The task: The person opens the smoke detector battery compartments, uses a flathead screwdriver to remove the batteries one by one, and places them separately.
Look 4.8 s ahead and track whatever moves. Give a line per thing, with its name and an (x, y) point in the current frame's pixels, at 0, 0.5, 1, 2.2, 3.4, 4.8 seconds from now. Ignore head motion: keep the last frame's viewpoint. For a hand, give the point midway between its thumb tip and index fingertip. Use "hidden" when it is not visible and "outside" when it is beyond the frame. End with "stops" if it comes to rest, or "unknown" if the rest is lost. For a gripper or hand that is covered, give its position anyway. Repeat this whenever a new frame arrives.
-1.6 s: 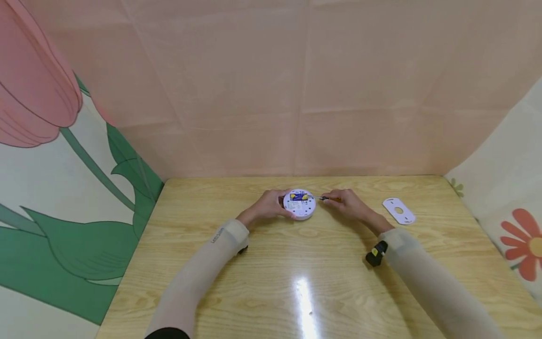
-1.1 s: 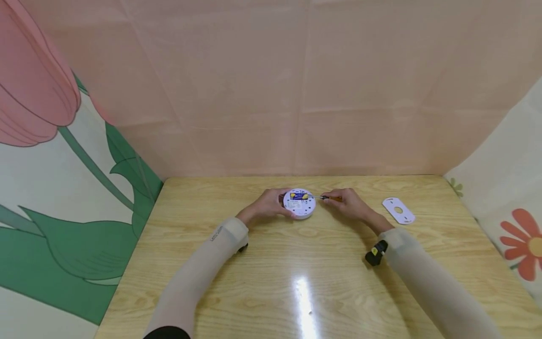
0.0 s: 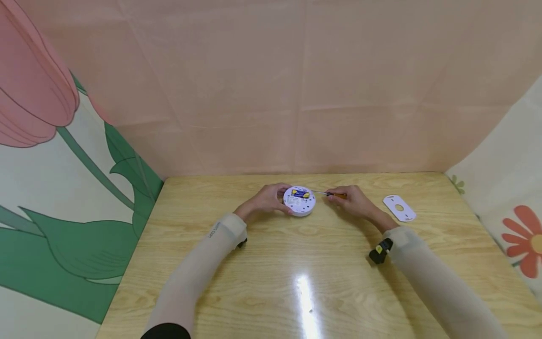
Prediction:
blue and yellow battery: (302, 192) (304, 193) (305, 193) (305, 200) (302, 202) (300, 203)

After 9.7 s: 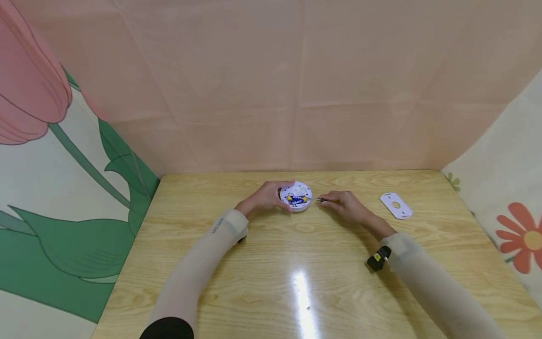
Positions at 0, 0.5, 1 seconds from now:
yellow-handled flathead screwdriver: (324, 200) (326, 197) (333, 190)
right hand: (331, 201) (333, 199) (339, 192)

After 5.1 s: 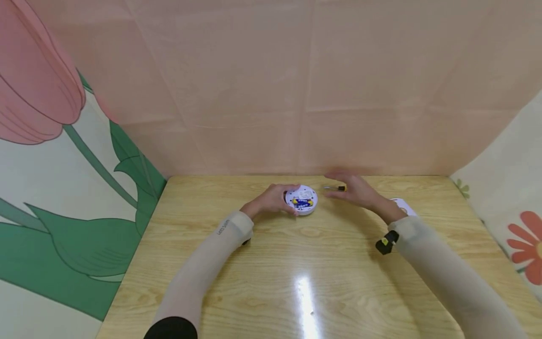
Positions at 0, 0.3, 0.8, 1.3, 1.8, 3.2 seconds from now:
right hand: (337, 187) (330, 191) (322, 199) (316, 204) (314, 206) (313, 208)

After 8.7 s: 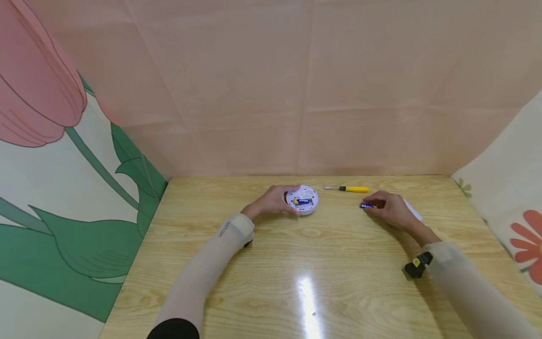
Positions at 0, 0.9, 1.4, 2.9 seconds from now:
right hand: (374, 205) (371, 202) (364, 198) (342, 193)

